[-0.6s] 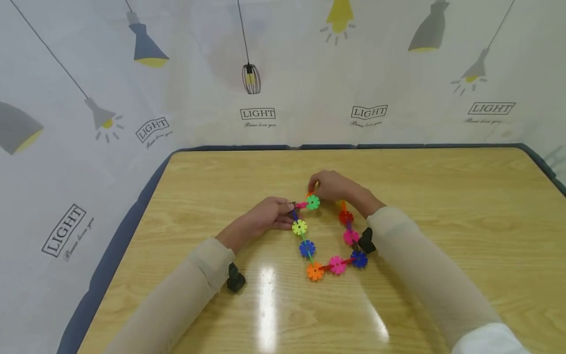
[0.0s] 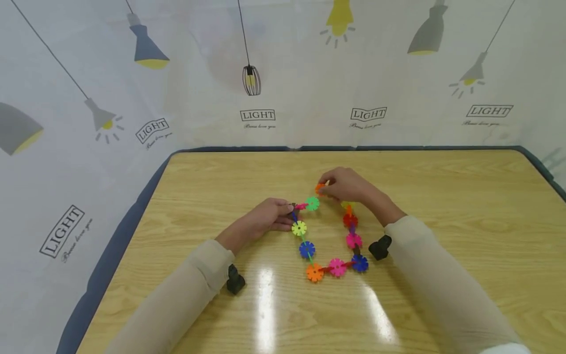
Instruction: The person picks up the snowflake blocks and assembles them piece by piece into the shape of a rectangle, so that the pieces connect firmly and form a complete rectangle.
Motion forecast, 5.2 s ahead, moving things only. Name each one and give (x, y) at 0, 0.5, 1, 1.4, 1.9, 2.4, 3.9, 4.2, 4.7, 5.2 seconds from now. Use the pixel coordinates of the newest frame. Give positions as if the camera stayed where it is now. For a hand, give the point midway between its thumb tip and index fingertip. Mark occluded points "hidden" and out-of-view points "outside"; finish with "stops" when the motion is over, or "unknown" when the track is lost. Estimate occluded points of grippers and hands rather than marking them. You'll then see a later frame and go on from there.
multicolored snowflake block frame: (326, 240) (326, 240) (327, 241) (325, 241) (326, 241) (327, 239) (323, 239) (323, 240) (323, 239) (332, 218)
orange snowflake block: (320, 188) (325, 199) (323, 201) (323, 202) (323, 201) (324, 202) (324, 203) (324, 204) (325, 201) (352, 190)
left hand: (296, 208) (296, 208) (297, 209) (296, 209) (296, 209) (296, 209) (296, 208) (297, 210) (298, 207) (285, 191)
right hand: (317, 191) (323, 200) (322, 204) (321, 205) (324, 201) (344, 192) (331, 195) (330, 194) (332, 194) (359, 191)

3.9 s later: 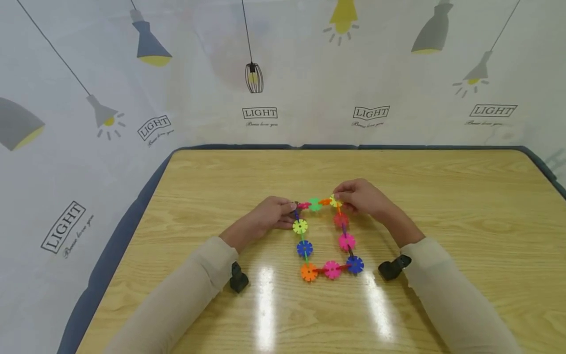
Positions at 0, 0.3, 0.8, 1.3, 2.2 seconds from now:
multicolored snowflake block frame: (325, 238) (324, 239) (324, 237) (333, 217) (337, 213)
orange snowflake block: (325, 202) (325, 202) (326, 200) (354, 189) (371, 219)
left hand: (298, 206) (298, 208) (299, 206) (286, 189) (287, 195)
right hand: (332, 194) (331, 193) (333, 193) (361, 189) (371, 227)

